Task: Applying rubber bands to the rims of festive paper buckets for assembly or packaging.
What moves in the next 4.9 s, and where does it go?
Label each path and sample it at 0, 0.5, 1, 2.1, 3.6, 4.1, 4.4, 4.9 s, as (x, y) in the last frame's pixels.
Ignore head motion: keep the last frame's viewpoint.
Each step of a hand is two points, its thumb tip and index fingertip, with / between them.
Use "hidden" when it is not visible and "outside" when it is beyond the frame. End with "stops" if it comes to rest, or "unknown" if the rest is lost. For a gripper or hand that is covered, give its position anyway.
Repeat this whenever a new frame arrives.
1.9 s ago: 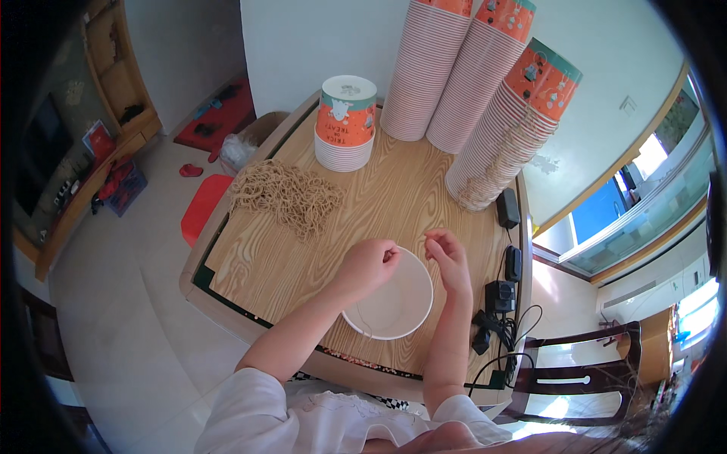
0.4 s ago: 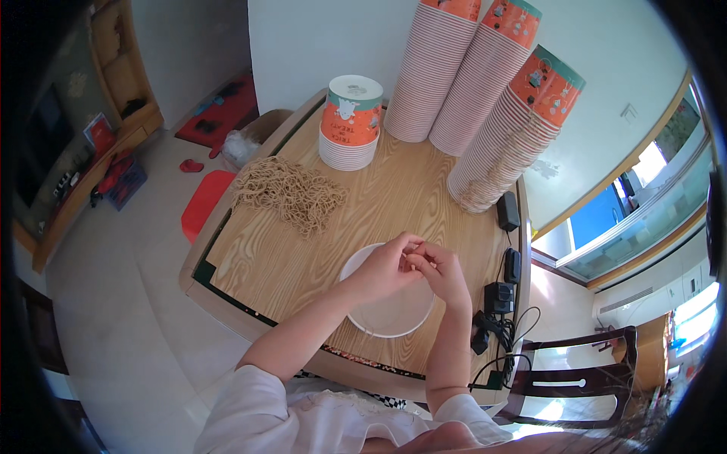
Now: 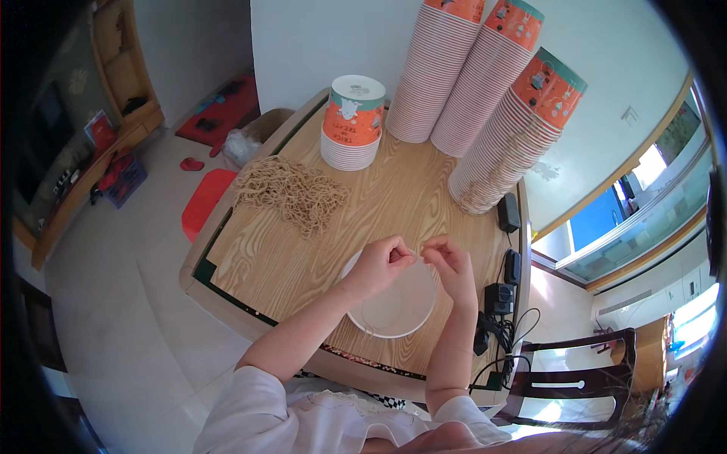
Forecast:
orange paper bucket with white inside: (391, 300) (391, 300) (388, 300) (387, 300) (402, 305) (417, 312) (396, 306) (388, 305)
piece of tan twine: (378, 306) (367, 298) (364, 308) (363, 308) (406, 299) (400, 322) (373, 306) (379, 315)
left hand: (411, 259)/(404, 260) (410, 256)/(406, 258) (395, 263)/(390, 262) (398, 259)/(394, 257) (400, 263)/(397, 255) (379, 299)/(391, 292) (396, 276)/(395, 269) (421, 289)/(402, 294)
right hand: (429, 249)/(426, 250) (418, 260)/(417, 254) (417, 253)/(420, 251) (414, 255)/(416, 249) (414, 247)/(413, 248) stops

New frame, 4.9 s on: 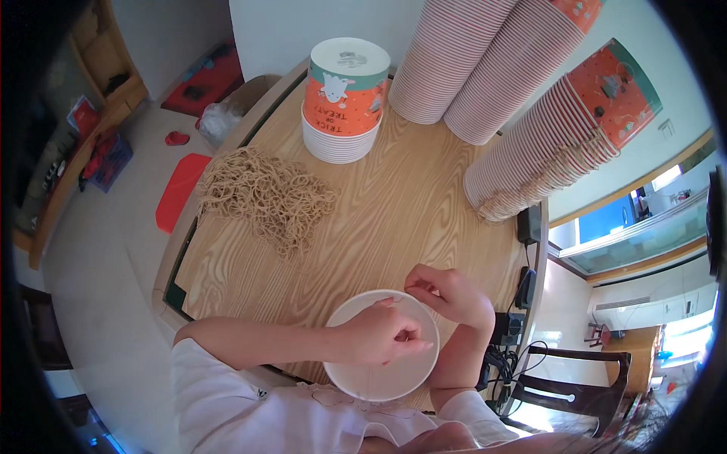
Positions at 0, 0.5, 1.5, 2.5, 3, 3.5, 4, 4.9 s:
orange paper bucket with white inside: (382, 354) (382, 348) (399, 347) (406, 309) (408, 303) (408, 310) stops
piece of tan twine: (370, 370) (352, 337) (386, 330) (400, 293) (393, 290) (405, 297) stops
left hand: (424, 350)/(400, 353) (417, 285)/(415, 273) (416, 288)/(422, 289) (417, 260)/(419, 257) (418, 237)/(418, 243) (424, 247)/(425, 251) (424, 252)/(425, 251) (420, 246)/(419, 253)
right hand: (415, 291)/(414, 286) (420, 295)/(420, 288) (435, 279)/(438, 274) (432, 244)/(434, 239) (427, 249)/(428, 243) (427, 249)/(427, 240) (434, 254)/(433, 246) (439, 256)/(439, 249)

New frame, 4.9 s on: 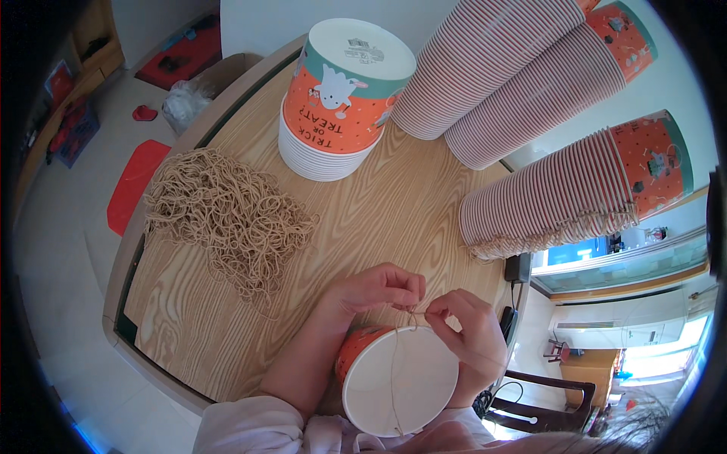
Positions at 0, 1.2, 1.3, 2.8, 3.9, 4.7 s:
piece of tan twine: (393, 363) (401, 361) (401, 361) (408, 361) (404, 364) (411, 364)
left hand: (412, 303)/(410, 309) (415, 308)/(422, 305) (414, 309)/(421, 305) (403, 285)/(403, 282) (408, 319)/(418, 308) (405, 314)/(412, 304)
right hand: (434, 318)/(436, 311) (429, 311)/(434, 304) (429, 311)/(434, 303) (427, 329)/(423, 318) stops

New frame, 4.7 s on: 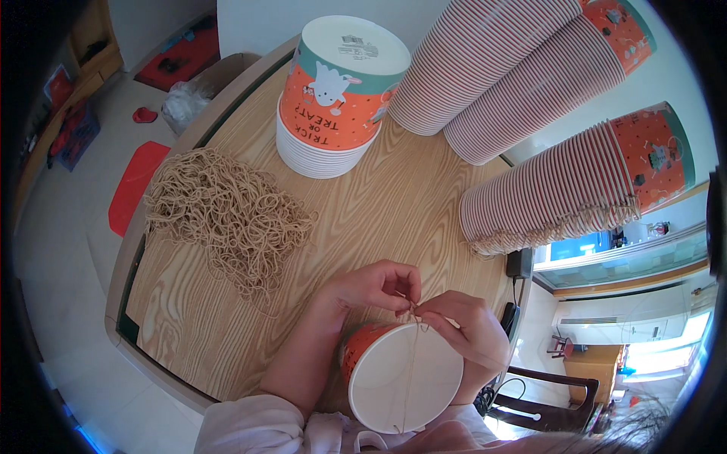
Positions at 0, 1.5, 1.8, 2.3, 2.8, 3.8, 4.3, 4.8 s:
left hand: (406, 310)/(413, 300) (409, 294)/(409, 292) (415, 302)/(417, 300) (417, 308)/(425, 301) (416, 309)/(424, 306) (416, 320)/(422, 317) (416, 317)/(421, 315) (421, 314)/(427, 309)
right hand: (428, 319)/(424, 312) (436, 315)/(434, 307) (431, 315)/(429, 307) (437, 341)/(434, 333) (437, 324)/(435, 315) (437, 316)/(434, 308) (439, 312)/(439, 304) (433, 323)/(427, 315)

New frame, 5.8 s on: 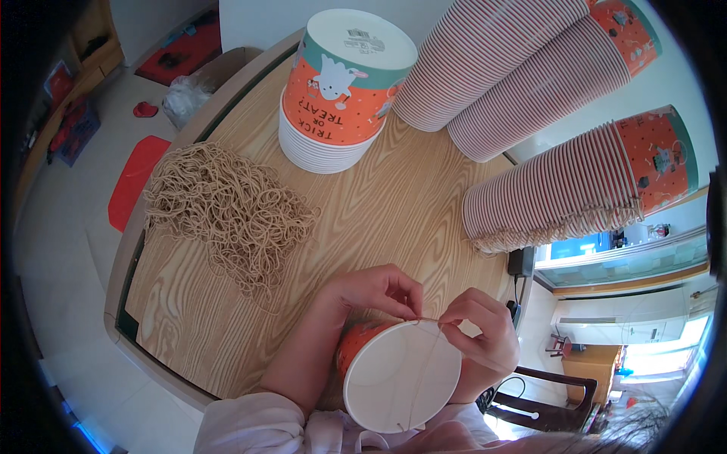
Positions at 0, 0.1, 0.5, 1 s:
left hand: (409, 321)/(413, 318) (409, 322)/(415, 317) (416, 316)/(420, 313) (414, 306)/(422, 308)
right hand: (445, 327)/(446, 319) (446, 327)/(447, 318) (446, 305)/(447, 298) unknown

